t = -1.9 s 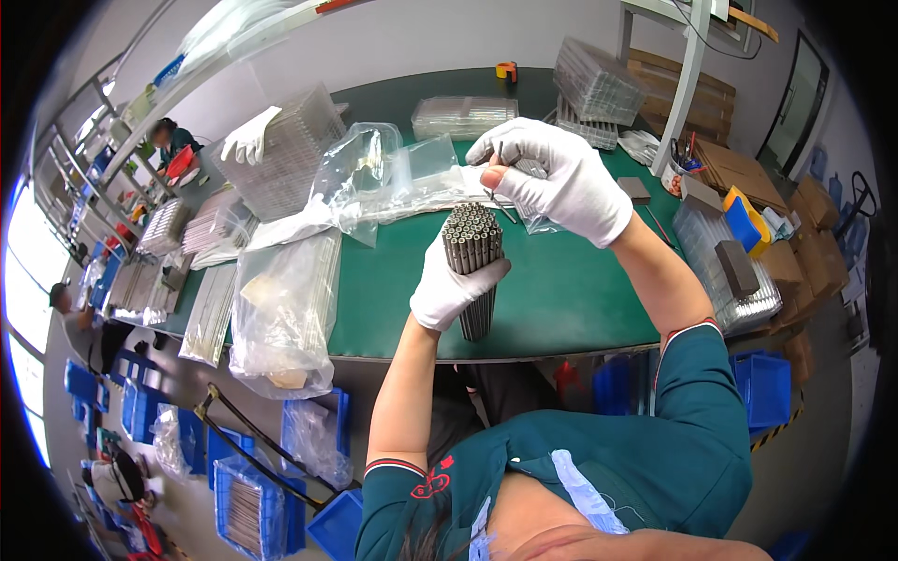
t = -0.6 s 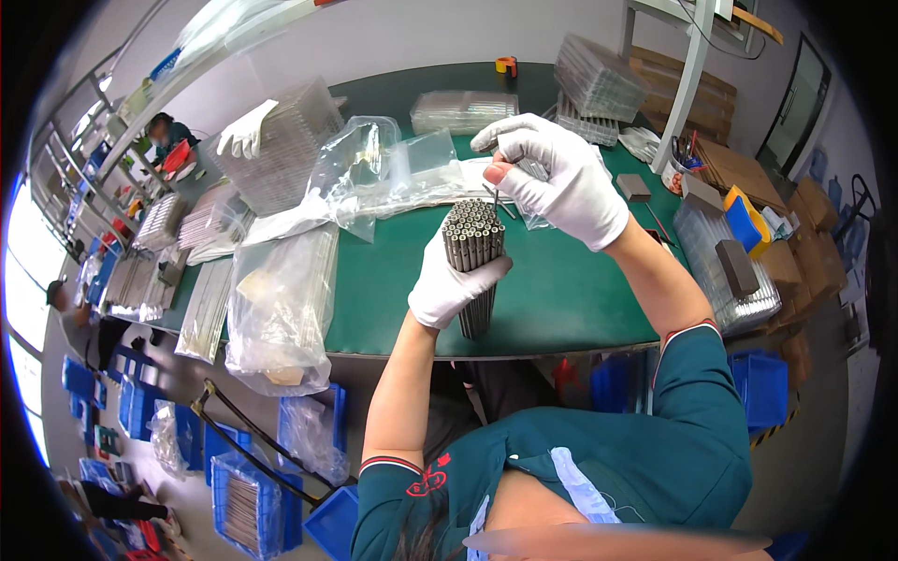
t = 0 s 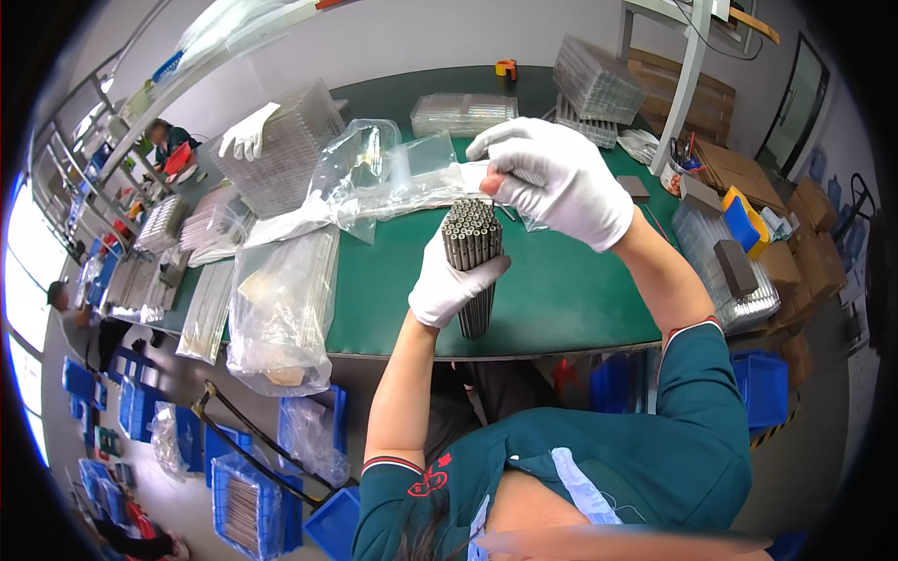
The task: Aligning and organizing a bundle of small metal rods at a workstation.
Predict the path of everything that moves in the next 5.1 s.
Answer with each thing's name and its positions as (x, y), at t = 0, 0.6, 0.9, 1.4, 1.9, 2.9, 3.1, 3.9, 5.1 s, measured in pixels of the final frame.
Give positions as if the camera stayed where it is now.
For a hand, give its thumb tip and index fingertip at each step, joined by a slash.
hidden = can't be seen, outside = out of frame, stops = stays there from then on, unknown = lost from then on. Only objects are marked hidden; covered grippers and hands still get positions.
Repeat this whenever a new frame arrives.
thin metal pin tool: (494, 195) (489, 198) (485, 198) (491, 192) (487, 207) (482, 210) (483, 210) (497, 199) (495, 196)
right hand: (489, 184)/(494, 167) (484, 200)/(490, 185) (483, 192)/(491, 184) (487, 192)/(496, 180) (484, 217)/(486, 197) (481, 227)/(482, 209) (482, 228)/(476, 207) (492, 190)/(505, 187) (486, 189)/(496, 181)

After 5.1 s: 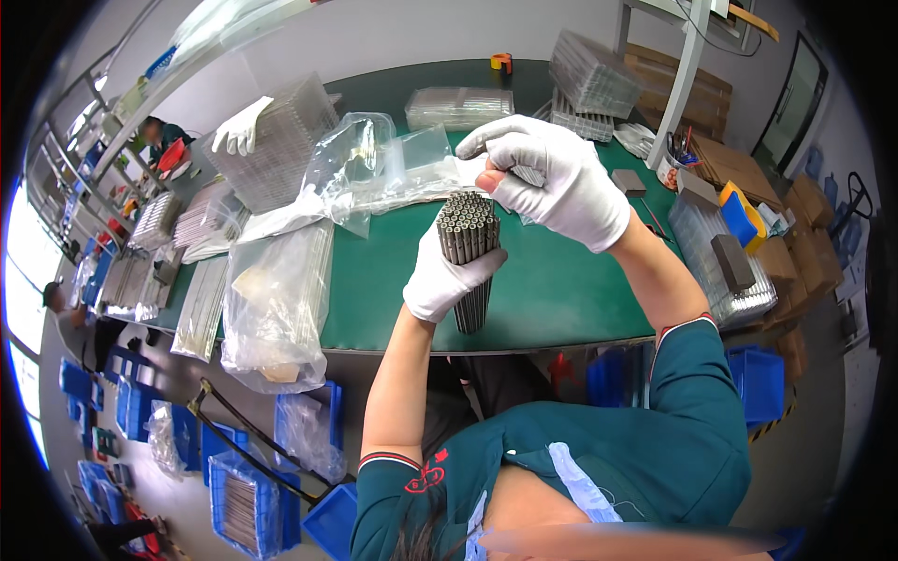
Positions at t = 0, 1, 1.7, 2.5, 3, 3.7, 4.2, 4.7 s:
bundle of metal rods: (469, 255) (468, 256) (465, 260) (453, 259) (451, 258) (474, 239) (467, 241) (471, 263)
thin metal pin tool: (491, 189) (497, 197) (555, 134) (663, 240) hidden hidden hidden hidden
left hand: (503, 256)/(485, 223) (500, 258)/(484, 222) (491, 255)/(481, 215) (482, 254)/(469, 209) (483, 253)/(471, 214) (497, 284)/(475, 245) (500, 298)/(471, 246) (490, 321)/(464, 299)
right hand: (482, 182)/(492, 174) (490, 186)/(499, 182) (572, 110)/(554, 111) (670, 235)/(671, 235) (572, 216)/(566, 175) (442, 263)/(441, 198) (433, 266)/(442, 208) (439, 275)/(441, 230)

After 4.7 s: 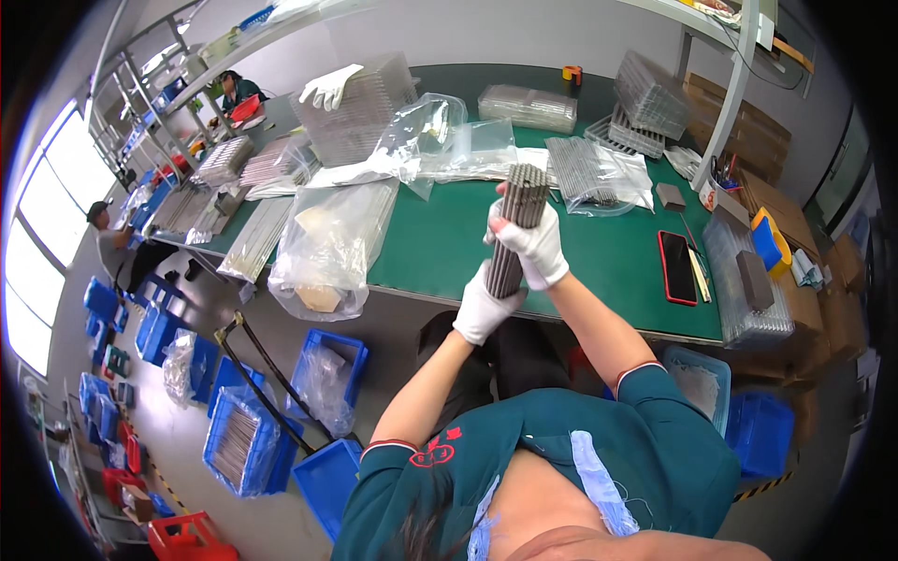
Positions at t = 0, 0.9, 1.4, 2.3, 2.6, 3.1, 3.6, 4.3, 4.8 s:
bundle of metal rods: (516, 229) (479, 379) (465, 404) (481, 398) (509, 379) (525, 378) (480, 391) (465, 386) (455, 212)
left hand: (524, 289)/(505, 267) (473, 400)/(462, 382) (451, 409)/(441, 396) (471, 401)/(465, 385) (486, 403)/(479, 388) (485, 403)/(485, 377) (464, 395)/(464, 386) (441, 368)/(436, 368) (478, 194)/(457, 167)
right hand: (488, 225)/(496, 191) (477, 396)/(466, 352) (459, 411)/(447, 378) (471, 405)/(466, 373) (515, 382)/(512, 353) (560, 380)/(569, 352) (492, 406)/(489, 382) (469, 402)/(463, 397) (464, 264)/(469, 220)

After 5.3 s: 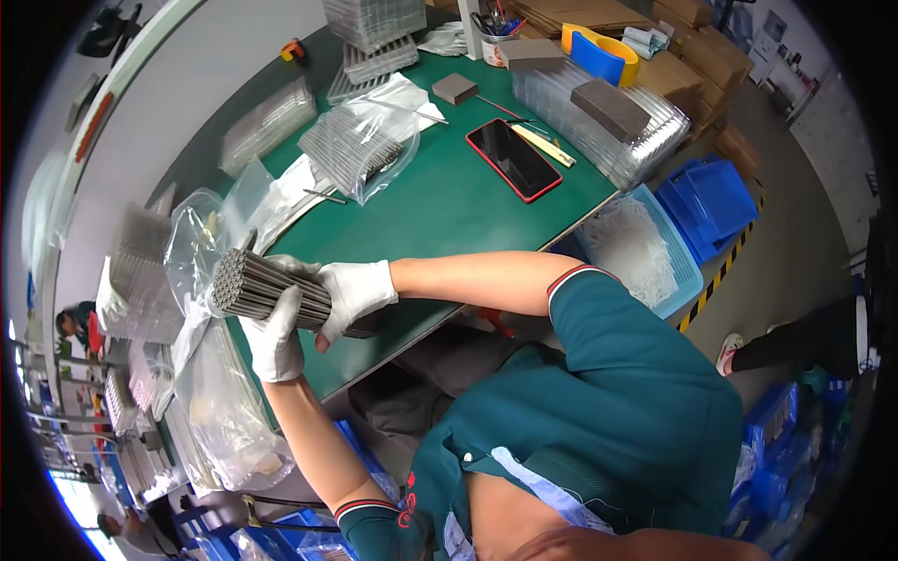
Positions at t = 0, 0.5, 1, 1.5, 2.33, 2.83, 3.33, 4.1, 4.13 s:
bundle of metal rods: (288, 295) (290, 290) (291, 293) (295, 282) (305, 278) (305, 278) (307, 279) stops
thin metal pin tool: (539, 130) (528, 126) (520, 123) (306, 129) (106, 464) (114, 465) (104, 472) (119, 463) (121, 457)
left hand: (297, 293)/(269, 247) (288, 263)/(271, 252) (298, 269)/(279, 251) (316, 256)/(299, 244) (320, 257)/(302, 240) (326, 258)/(310, 246) stops
right hand: (324, 358)/(298, 316) (418, 136)/(425, 132) (526, 107)/(527, 107) (379, 93)/(384, 85) (198, 250)/(204, 233) (213, 261)/(207, 245) (212, 262)/(212, 242) (230, 275)/(223, 257) (232, 276)/(226, 258)

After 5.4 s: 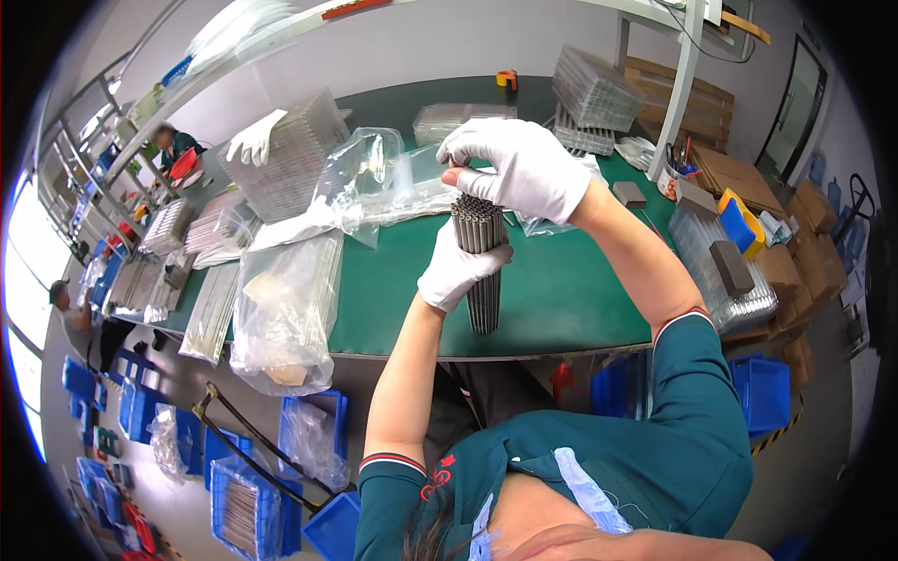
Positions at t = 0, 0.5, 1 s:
right hand: (447, 176)/(452, 159) (462, 182)/(462, 166) (468, 196)/(470, 183)

